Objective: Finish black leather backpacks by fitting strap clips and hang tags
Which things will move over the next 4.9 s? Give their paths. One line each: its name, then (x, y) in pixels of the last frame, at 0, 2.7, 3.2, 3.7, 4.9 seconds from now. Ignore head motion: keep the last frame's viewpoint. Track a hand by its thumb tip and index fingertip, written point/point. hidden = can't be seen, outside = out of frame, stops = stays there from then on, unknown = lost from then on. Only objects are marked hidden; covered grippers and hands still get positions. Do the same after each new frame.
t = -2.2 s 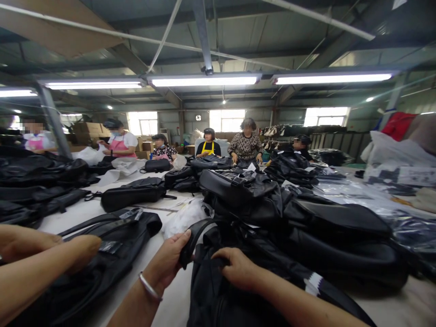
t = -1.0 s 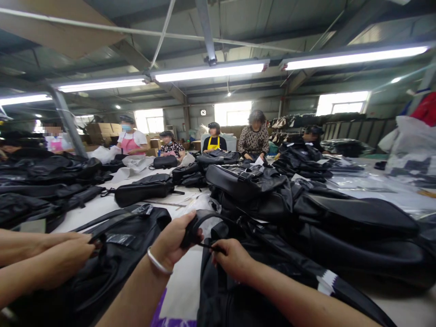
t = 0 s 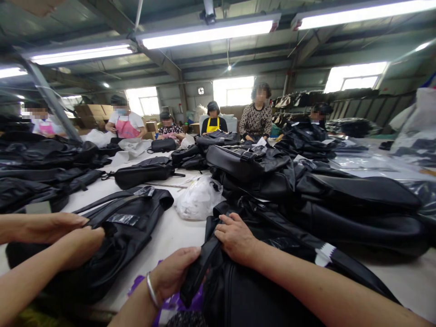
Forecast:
black leather backpack: (266, 282) hidden (230, 225) (243, 265) (272, 280)
white serrated strap clip: hidden hidden (210, 195) (222, 226) (235, 241)
right hand: (220, 243)/(217, 240) (203, 191)/(205, 191) (212, 188)/(214, 185) (223, 222)/(220, 214) (242, 233)/(241, 235)

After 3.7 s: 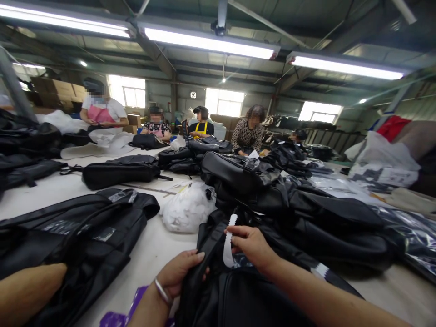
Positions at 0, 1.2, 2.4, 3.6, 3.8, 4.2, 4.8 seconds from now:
black leather backpack: (252, 291) (292, 312) (289, 292) (287, 296) (282, 295) (270, 296) (266, 291)
white serrated strap clip: (228, 243) (251, 264) hidden (214, 256) (224, 266) (225, 264) (220, 266)
left hand: (206, 255)/(209, 260) (237, 256)/(236, 262) (235, 260)/(230, 270) (233, 269)/(236, 277) (226, 275)/(228, 277) (228, 279)/(227, 282) (223, 264)/(231, 268)
right hand: (229, 239)/(224, 229) (259, 254)/(254, 257) unknown

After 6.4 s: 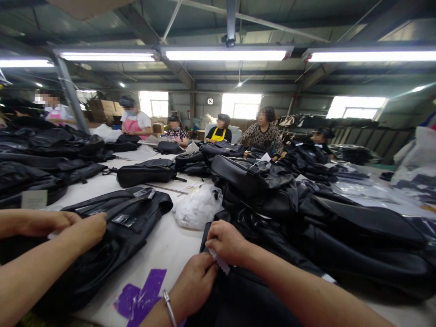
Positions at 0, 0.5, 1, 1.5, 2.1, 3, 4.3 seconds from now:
black leather backpack: (259, 291) (265, 294) (265, 295) (267, 295) (271, 301) (274, 308) (283, 308)
left hand: (221, 263)/(225, 275) (216, 248)/(213, 266) (213, 246)/(205, 262) (215, 247)/(206, 264) (226, 262)/(218, 275) (221, 251)/(214, 274) (225, 299)/(229, 283)
right hand: (210, 246)/(208, 249) (225, 256)/(215, 255) (223, 260)/(222, 266) (228, 258)/(220, 263) (235, 261)/(216, 243) (220, 259)/(218, 258) (236, 269)/(221, 254)

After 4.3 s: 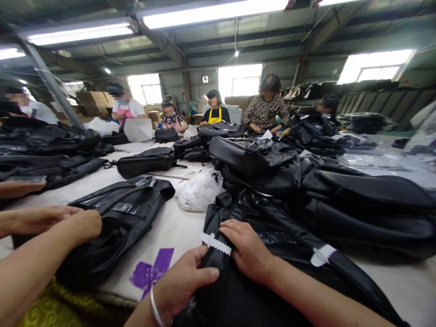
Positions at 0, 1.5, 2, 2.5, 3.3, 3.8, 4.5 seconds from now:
black leather backpack: (279, 277) (274, 267) (279, 268) (220, 250) (280, 261) (268, 259) (272, 259)
white serrated strap clip: (216, 243) (209, 242) (219, 229) hidden hidden hidden hidden
right hand: (234, 245)/(219, 233) (336, 249)/(332, 237) (379, 282)/(342, 263) (294, 287)/(277, 277) (368, 260)/(335, 245) outside outside

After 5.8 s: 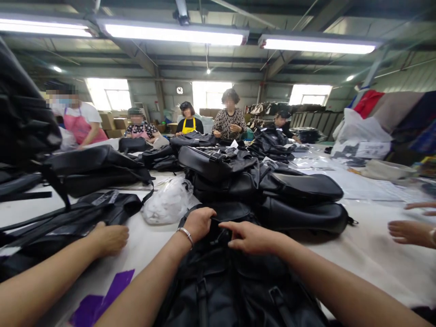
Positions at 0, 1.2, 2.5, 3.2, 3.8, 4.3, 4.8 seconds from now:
black leather backpack: (228, 277) (228, 266) (228, 264) (231, 252) (235, 246) (243, 248) (239, 244)
left hand: (208, 218)/(216, 216) (206, 218)/(213, 213) (228, 240)/(222, 250) (198, 236)/(199, 237) (209, 231)/(201, 244) (259, 240)/(262, 232) (251, 240)/(256, 226)
right hand: (232, 248)/(219, 230) (225, 228)/(229, 235) (236, 249)/(233, 246) (270, 229)/(270, 239) (279, 233)/(273, 237) stops

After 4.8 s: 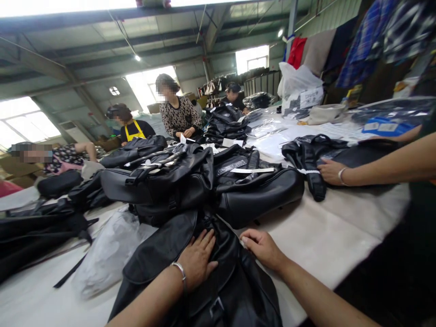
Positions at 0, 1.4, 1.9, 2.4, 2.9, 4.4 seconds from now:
black leather backpack: (198, 282) (195, 318) outside outside outside outside
right hand: (243, 239)/(240, 242) (243, 242)/(243, 240) (242, 249)/(242, 245) (243, 252)/(243, 246) (242, 253)/(242, 247) (240, 249)/(237, 248)

